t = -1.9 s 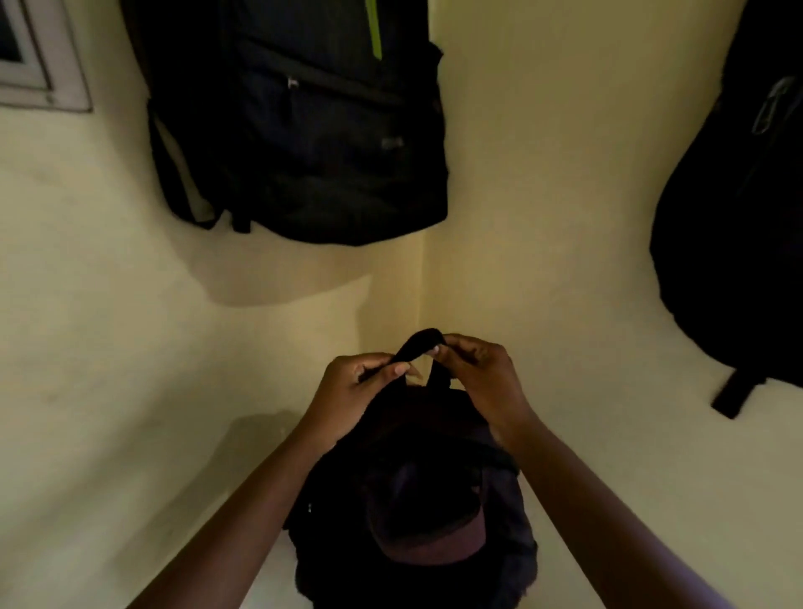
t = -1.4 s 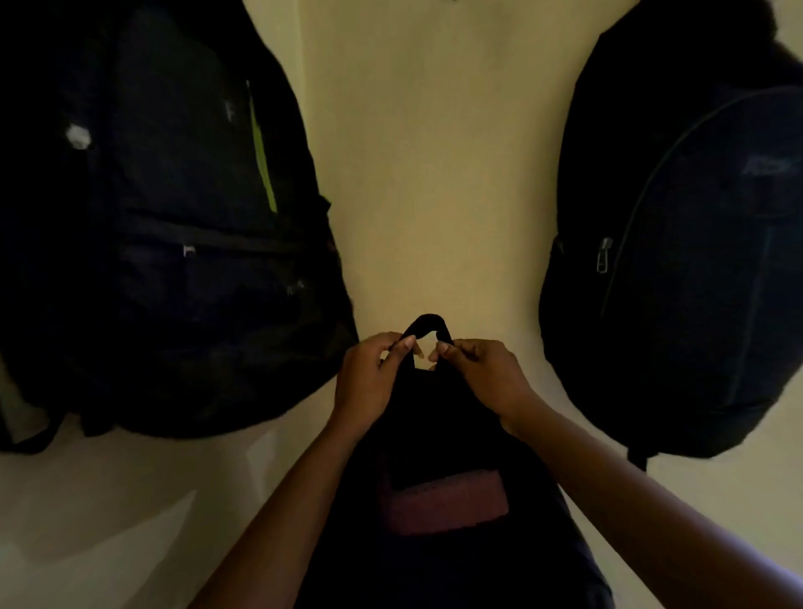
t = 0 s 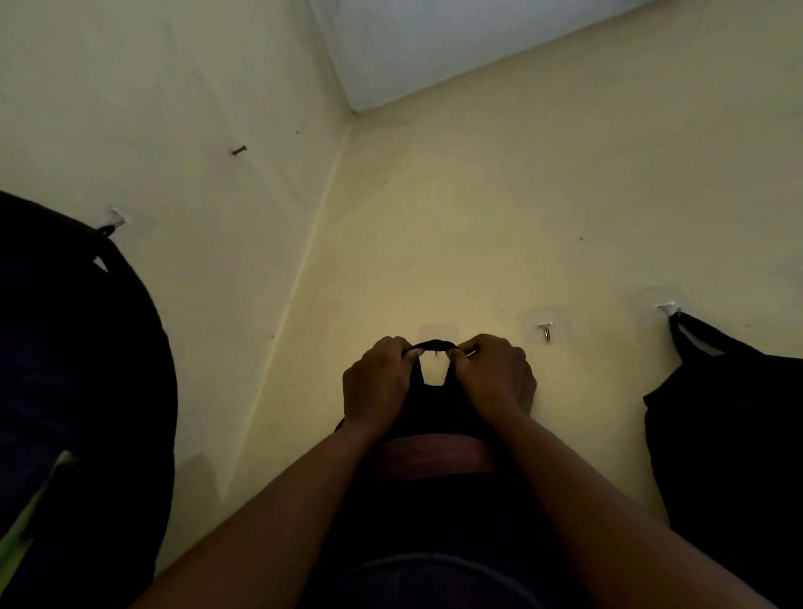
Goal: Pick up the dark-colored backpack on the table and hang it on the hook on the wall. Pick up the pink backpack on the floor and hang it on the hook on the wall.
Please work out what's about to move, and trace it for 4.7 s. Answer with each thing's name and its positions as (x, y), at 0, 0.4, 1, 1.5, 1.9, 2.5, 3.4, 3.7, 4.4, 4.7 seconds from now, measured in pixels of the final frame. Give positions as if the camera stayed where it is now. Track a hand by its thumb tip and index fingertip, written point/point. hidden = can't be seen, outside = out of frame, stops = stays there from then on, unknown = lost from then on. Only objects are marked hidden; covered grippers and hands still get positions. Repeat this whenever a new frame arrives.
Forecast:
dark backpack with maroon patch: (437, 546) (434, 535) outside hidden hidden hidden hidden hidden hidden hidden
left hand: (413, 340)/(405, 345) (423, 351)/(395, 377) (421, 371)/(413, 397) (391, 427)/(402, 445) unknown
right hand: (455, 342)/(458, 344) (449, 344)/(454, 344) (463, 358)/(457, 363) (545, 405)/(516, 447) unknown

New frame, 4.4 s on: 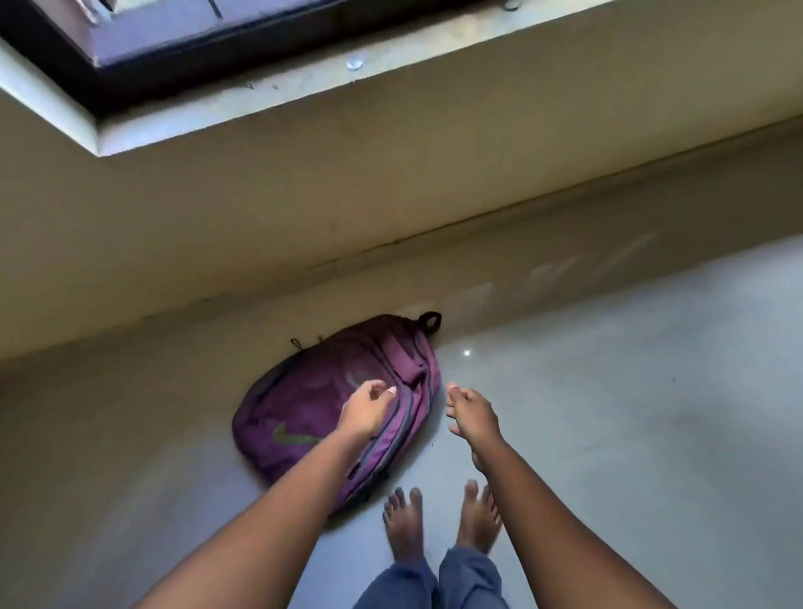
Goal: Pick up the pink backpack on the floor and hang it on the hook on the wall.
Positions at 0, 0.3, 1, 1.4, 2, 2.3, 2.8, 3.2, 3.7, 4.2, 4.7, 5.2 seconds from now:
pink Nike backpack: (334, 408) (336, 405) (390, 380) (447, 389) (360, 509) (308, 543) outside hidden hidden hidden hidden hidden
left hand: (393, 386)/(387, 384) (405, 385)/(393, 386) (383, 379)/(384, 391) (378, 425)/(388, 411) outside/(284, 569) unknown
right hand: (450, 386)/(441, 400) (425, 370)/(437, 377) (382, 402)/(388, 427) (427, 389)/(413, 392) (342, 360)/(356, 388) (105, 547)/(125, 604) unknown

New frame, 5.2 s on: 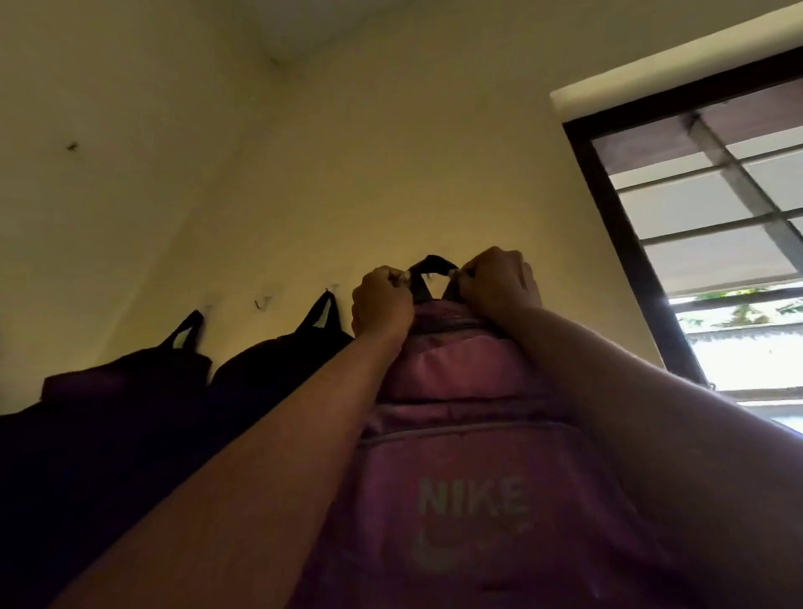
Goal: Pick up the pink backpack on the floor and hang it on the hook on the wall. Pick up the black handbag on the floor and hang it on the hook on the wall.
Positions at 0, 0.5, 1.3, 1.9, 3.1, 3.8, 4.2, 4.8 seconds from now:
pink Nike backpack: (470, 496) (475, 469) (450, 558) outside stops
left hand: (399, 271)/(404, 276) (406, 281)/(392, 294) (429, 274)/(424, 301) unknown
right hand: (453, 268)/(460, 276) (436, 262)/(465, 267) (484, 287)/(482, 300) unknown

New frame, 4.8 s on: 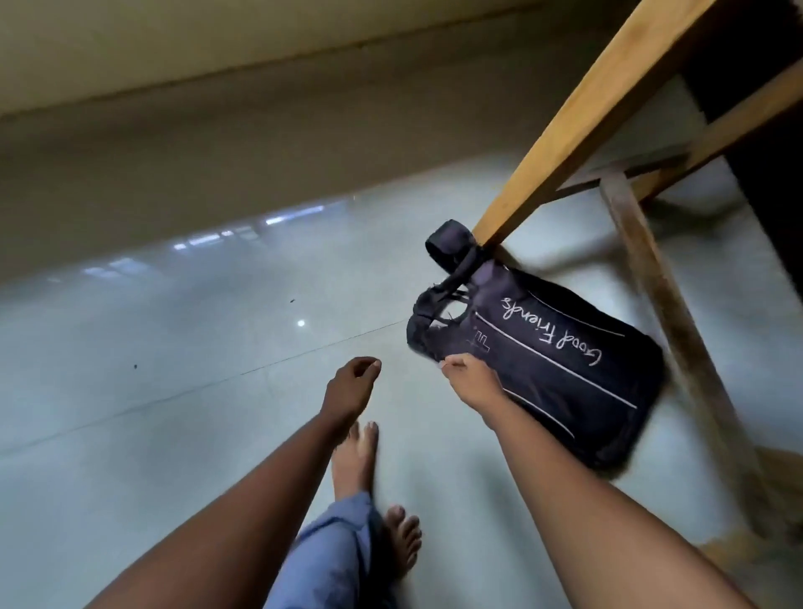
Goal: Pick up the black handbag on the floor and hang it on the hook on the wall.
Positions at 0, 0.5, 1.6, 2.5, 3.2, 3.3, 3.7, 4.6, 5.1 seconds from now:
right hand: (440, 360)/(443, 363) (415, 350)/(422, 345) unknown

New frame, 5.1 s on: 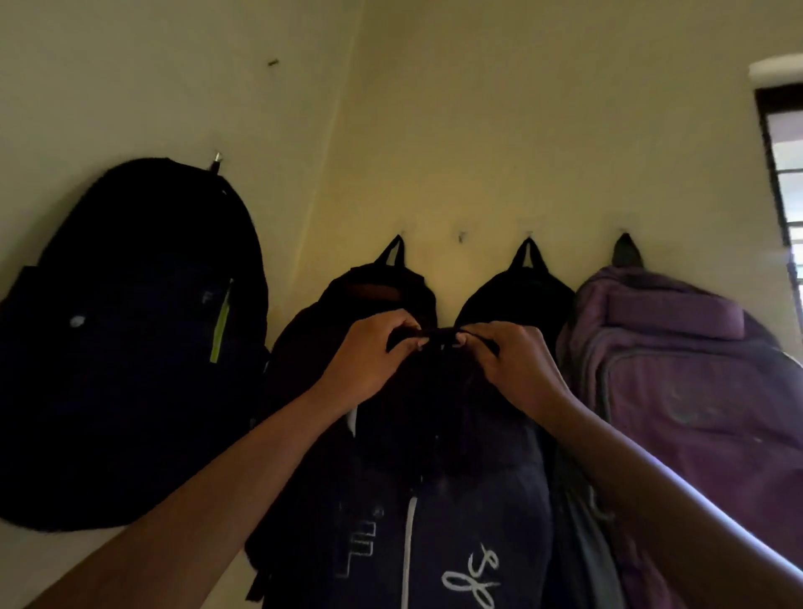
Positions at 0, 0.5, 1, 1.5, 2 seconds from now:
black handbag with white lettering: (439, 515) (449, 397) (457, 342) (459, 327) (457, 341)
left hand: (423, 335)/(423, 335) (429, 245)/(429, 246) (448, 228)/(445, 228) (453, 226)/(442, 226) (451, 244)/(440, 249)
right hand: (461, 331)/(454, 330) (463, 249)/(462, 250) (475, 229)/(476, 224) (471, 230)/(475, 227) (468, 247)/(473, 244)

